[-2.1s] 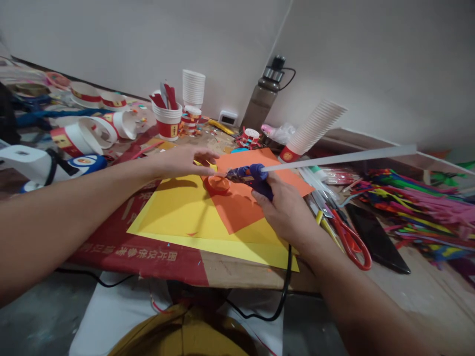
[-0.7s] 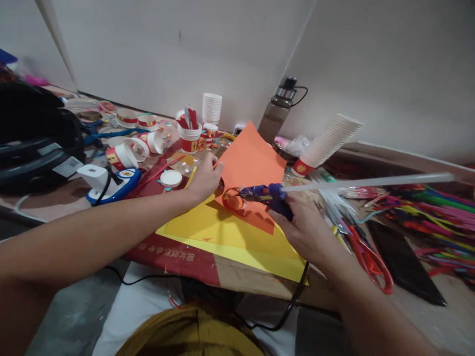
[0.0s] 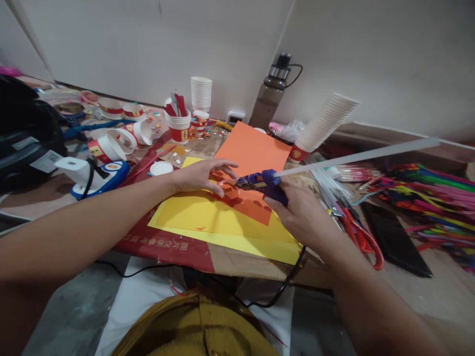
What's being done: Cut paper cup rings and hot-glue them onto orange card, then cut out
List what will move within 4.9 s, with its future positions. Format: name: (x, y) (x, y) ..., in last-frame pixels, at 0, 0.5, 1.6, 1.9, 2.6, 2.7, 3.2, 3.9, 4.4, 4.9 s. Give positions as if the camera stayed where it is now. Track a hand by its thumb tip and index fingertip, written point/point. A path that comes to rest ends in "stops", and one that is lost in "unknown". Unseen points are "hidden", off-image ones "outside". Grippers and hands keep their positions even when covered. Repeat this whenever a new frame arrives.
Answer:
blue hot glue gun: (265, 182) (266, 182) (260, 185) (253, 183) (254, 183) (255, 183) (247, 182) (248, 181) (248, 182) (256, 183)
right hand: (267, 196)/(265, 189) (267, 196)/(266, 190) (264, 198)/(261, 188) (260, 197)/(257, 192) (262, 197)/(262, 196) (263, 197)/(263, 197) (257, 194)/(257, 197) (255, 194)/(254, 191) (253, 197)/(249, 184) (261, 197)/(258, 188)

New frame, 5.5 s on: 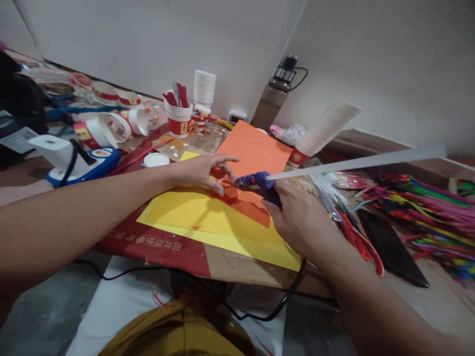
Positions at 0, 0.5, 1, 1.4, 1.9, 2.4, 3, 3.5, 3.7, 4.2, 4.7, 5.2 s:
blue hot glue gun: (260, 182) (257, 180) (252, 181) (252, 184) (252, 179) (254, 184) (256, 180) (264, 180) (263, 180) (265, 181) (289, 177) (290, 184)
orange card sheet: (252, 165) (252, 165) (252, 165) (252, 165) (252, 165) (252, 165) (252, 165) (247, 167) (245, 166) (243, 160) (230, 164) (227, 162)
orange paper ring: (229, 190) (229, 189) (230, 190) (229, 190) (231, 191) (229, 191) (230, 190) (230, 191) (226, 190) (239, 197) (247, 199) (249, 201)
left hand: (224, 194)/(239, 161) (221, 195)/(240, 160) (219, 193)/(238, 161) (219, 193)/(238, 161) (220, 193)/(239, 160) (220, 193)/(239, 161) (221, 194)/(237, 152) (223, 158)/(222, 145) (223, 147)/(216, 141) (225, 147)/(219, 147) (208, 158)/(199, 159) (243, 194)/(252, 167)
right hand: (267, 199)/(263, 191) (260, 197)/(255, 183) (254, 197)/(252, 178) (254, 199)/(252, 185) (255, 196)/(253, 177) (252, 199)/(251, 183) (260, 195)/(259, 180) (266, 196)/(262, 181) (265, 197)/(262, 183) (268, 197)/(265, 184) (289, 194)/(285, 183) (290, 200)/(284, 190)

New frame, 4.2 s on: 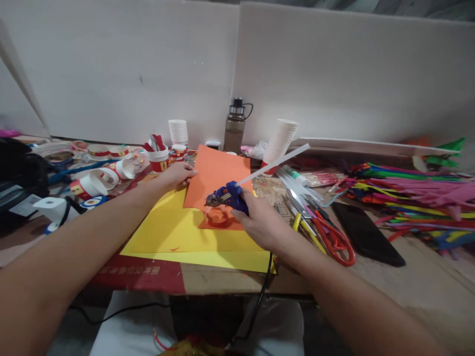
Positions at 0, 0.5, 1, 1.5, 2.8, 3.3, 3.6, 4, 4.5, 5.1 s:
blue hot glue gun: (230, 196) (246, 189) (248, 195) (244, 199) stops
orange card sheet: (220, 181) (208, 187) stops
left hand: (200, 174)/(194, 175) (185, 187)/(177, 189) (214, 211)/(221, 186) (219, 223)/(224, 192) stops
right hand: (233, 210)/(232, 198) (247, 203)/(245, 194) (250, 208)/(247, 200) (244, 211)/(240, 201) (249, 211)/(246, 205) (252, 212)/(250, 209) stops

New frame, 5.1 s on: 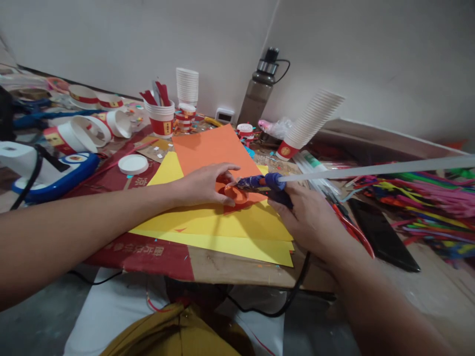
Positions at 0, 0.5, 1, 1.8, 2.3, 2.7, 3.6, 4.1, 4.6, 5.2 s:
blue hot glue gun: (269, 184) (273, 185) (267, 184) (265, 186) (258, 187) (265, 187) (267, 187) (273, 184) stops
right hand: (272, 197)/(270, 194) (276, 198)/(272, 192) (270, 198)/(268, 193) (267, 199)/(267, 195) (259, 201)/(260, 196) (270, 200)/(267, 193) stops

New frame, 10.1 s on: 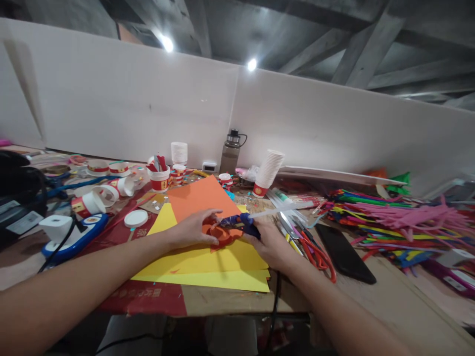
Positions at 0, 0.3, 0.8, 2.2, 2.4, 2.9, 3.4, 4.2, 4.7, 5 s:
blue hot glue gun: (243, 223) (242, 222) (244, 222) (262, 210) (259, 211) (259, 206) (245, 218) (242, 226) stops
right hand: (242, 233)/(239, 226) (241, 233)/(242, 227) (245, 233)/(243, 229) (257, 223)/(255, 209) (256, 224)/(253, 208) (255, 219)/(254, 206) (248, 229)/(246, 227) (243, 234)/(242, 235) (242, 236)/(241, 234) (245, 235)/(247, 239)

